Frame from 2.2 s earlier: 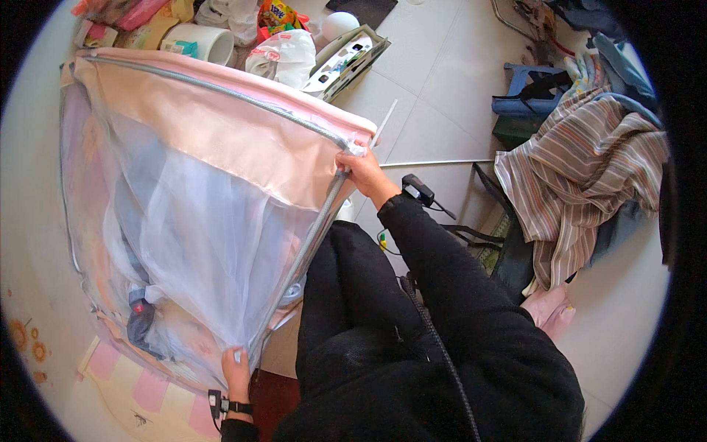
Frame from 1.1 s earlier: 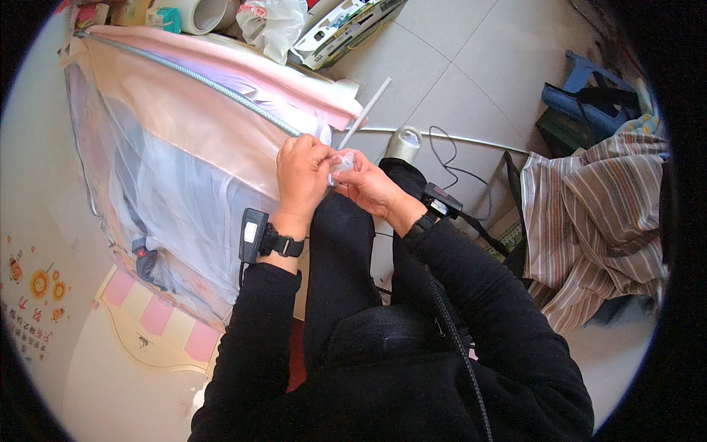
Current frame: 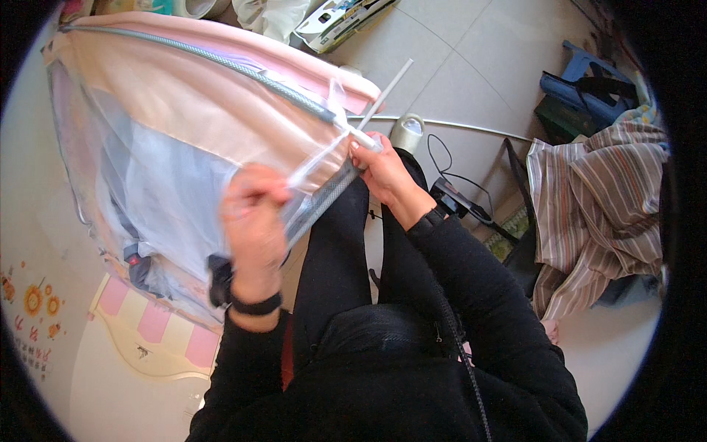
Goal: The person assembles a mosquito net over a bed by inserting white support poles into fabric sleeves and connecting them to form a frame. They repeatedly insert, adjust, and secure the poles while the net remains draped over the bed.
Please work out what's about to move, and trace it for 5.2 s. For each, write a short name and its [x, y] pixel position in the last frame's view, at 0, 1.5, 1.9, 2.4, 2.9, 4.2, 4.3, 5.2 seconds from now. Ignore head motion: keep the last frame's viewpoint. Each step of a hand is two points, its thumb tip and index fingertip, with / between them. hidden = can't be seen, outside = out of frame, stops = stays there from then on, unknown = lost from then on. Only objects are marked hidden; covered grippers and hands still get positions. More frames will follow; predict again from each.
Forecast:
pink and white mosquito net: [182, 166] [185, 171] [190, 169] [192, 167] [194, 165] [200, 179] [202, 179] [242, 179]
white sectional support pole: [315, 208] [326, 212] [323, 216] [325, 214] [328, 211] [334, 183] [335, 181] [430, 128]
white plastic corner connector: [367, 141] [366, 162] [366, 158] [355, 156] [367, 165] [548, 1] outside hidden
left hand: [291, 189]/[282, 185] [293, 98]/[299, 102] [301, 100]/[315, 109] [274, 107]/[300, 100] [260, 108]/[282, 104] [316, 192]/[314, 184] [309, 198]/[308, 190] [273, 249]/[269, 242]
right hand: [351, 145]/[358, 137] [370, 143]/[369, 153] [357, 163]/[360, 163] [348, 171]/[350, 166] [358, 172]/[360, 167] [444, 63]/[449, 86] [456, 51]/[464, 70] unknown

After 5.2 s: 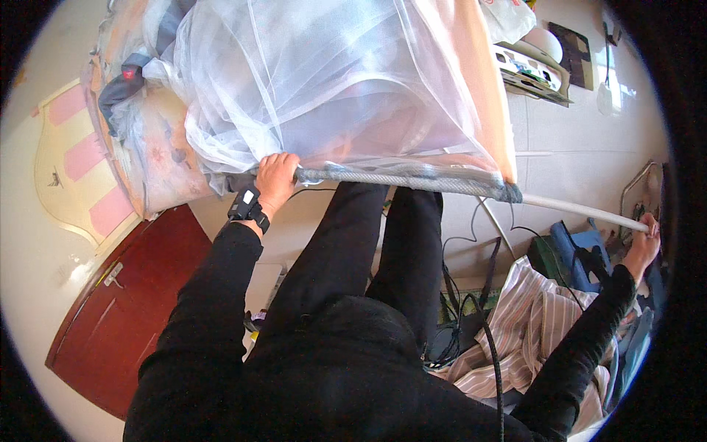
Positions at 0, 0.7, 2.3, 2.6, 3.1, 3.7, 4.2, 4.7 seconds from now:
pink and white mosquito net: [326, 88] [330, 70] [268, 53] [234, 28] stops
white sectional support pole: [486, 190] [554, 219] hidden [12, 208] [96, 252] [119, 370] [151, 292] [94, 254]
white plastic corner connector: hidden hidden hidden hidden [80, 269] hidden hidden [125, 278]
left hand: [292, 173]/[296, 164] [259, 169]/[261, 161] [215, 293]/[205, 273] [141, 275]/[132, 261] [104, 241]/[97, 237] [80, 283]/[74, 286] [85, 293]/[86, 293] [147, 246]/[147, 244]

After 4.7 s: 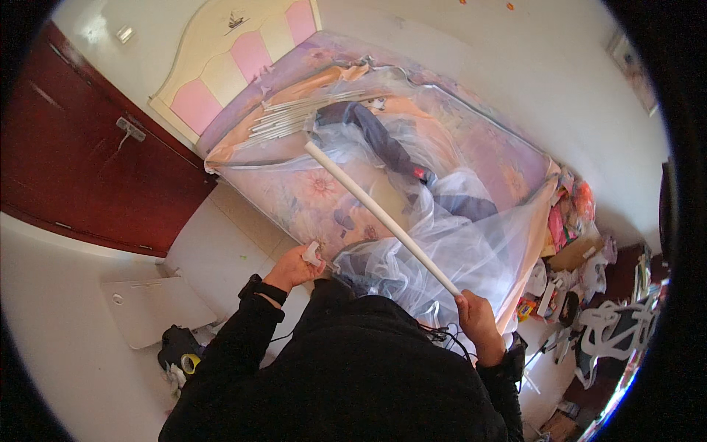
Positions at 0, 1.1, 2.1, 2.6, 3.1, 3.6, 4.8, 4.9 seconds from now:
white sectional support pole: [442, 278] [356, 224] [426, 281] [410, 261] [392, 210] [393, 230] [390, 251] [369, 230]
white plastic corner connector: [314, 255] hidden hidden hidden [236, 98] stops
left hand: [309, 246]/[314, 247] [276, 146]/[272, 127] [313, 210]/[309, 201] [332, 222]/[331, 211] [311, 147]/[309, 134] [273, 114]/[257, 99] [289, 174]/[284, 161] [339, 217]/[342, 208]
right hand: [457, 296]/[463, 306] [356, 233]/[370, 247] [364, 252]/[375, 254] [366, 248]/[373, 248] [472, 301]/[478, 300] [480, 325]/[484, 326] [432, 278]/[434, 262] [401, 251]/[404, 241]

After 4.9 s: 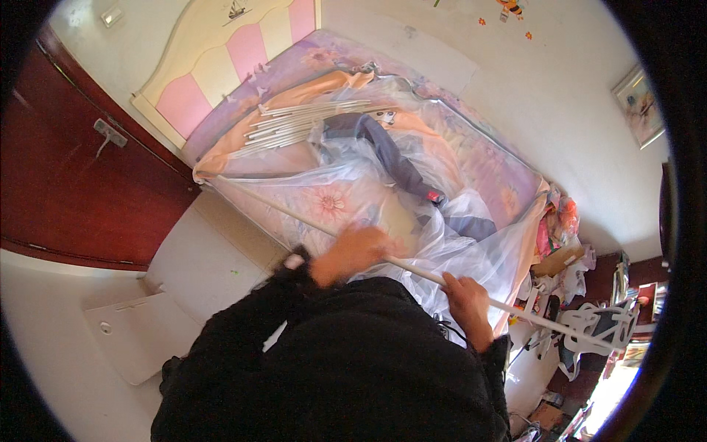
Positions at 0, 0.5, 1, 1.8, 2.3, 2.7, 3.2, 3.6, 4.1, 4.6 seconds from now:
white sectional support pole: [414, 271] [388, 266] [389, 268] [408, 268] [431, 247] [405, 252] [390, 261] [408, 259] [412, 261] [410, 274]
left hand: [383, 257]/[385, 247] [308, 250]/[287, 243] [390, 279]/[381, 269] [281, 281]/[262, 276] [265, 267]/[250, 262] [307, 251]/[278, 244] [324, 265]/[292, 256] [336, 259]/[309, 250] [372, 277]/[340, 269] [379, 284]/[347, 276]
right hand: [445, 290]/[448, 280] [476, 289]/[487, 288] [418, 286]/[431, 281] [569, 232]/[570, 227] [558, 216]/[579, 217] [472, 268]/[480, 255] [473, 265]/[481, 268] [470, 275]/[480, 273] [484, 251]/[492, 248] [467, 284]/[476, 274]

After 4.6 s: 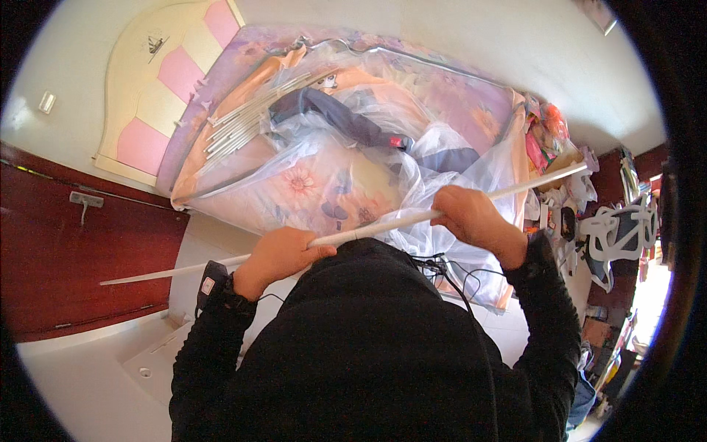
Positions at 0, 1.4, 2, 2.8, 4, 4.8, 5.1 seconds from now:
white sectional support pole: [365, 231] [428, 228] [450, 216] [454, 145] [372, 188] [400, 231] [396, 218]
left hand: [333, 251]/[307, 252] [307, 241]/[300, 243] [298, 239]/[297, 245] [413, 165]/[412, 162] [307, 201]/[286, 197] [335, 242]/[319, 239] [315, 223]/[310, 213]
right hand: [434, 224]/[442, 210] [433, 240]/[438, 236] [419, 243]/[423, 234] [441, 185]/[449, 150] [566, 143]/[558, 160] [620, 176]/[604, 200] [623, 178]/[606, 199]

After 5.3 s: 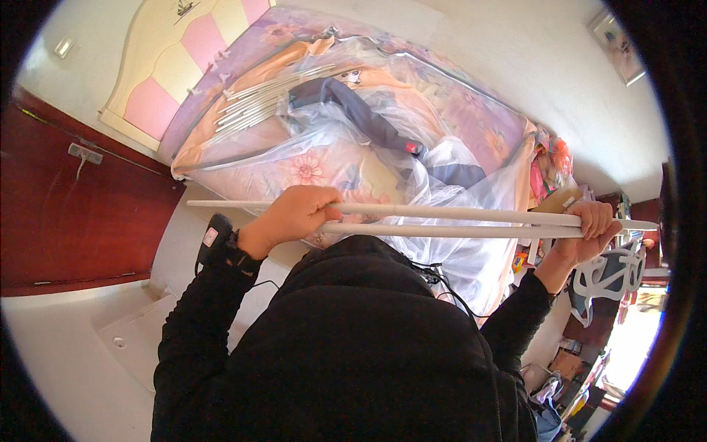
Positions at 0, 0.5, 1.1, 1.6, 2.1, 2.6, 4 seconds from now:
white sectional support pole: [431, 218] [426, 228] [437, 230] [449, 237] [485, 228] [435, 191] [270, 100]
left hand: [335, 222]/[333, 208] [342, 226]/[336, 219] [345, 229]/[338, 230] [351, 238]/[344, 238] [340, 223]/[342, 212] [403, 192]/[402, 139] [237, 133]/[236, 126]
right hand: [621, 224]/[605, 235] [617, 222]/[601, 233] [614, 216]/[600, 227] [610, 216]/[596, 227] [597, 210]/[585, 220] [458, 168]/[432, 155] [312, 152]/[309, 156]

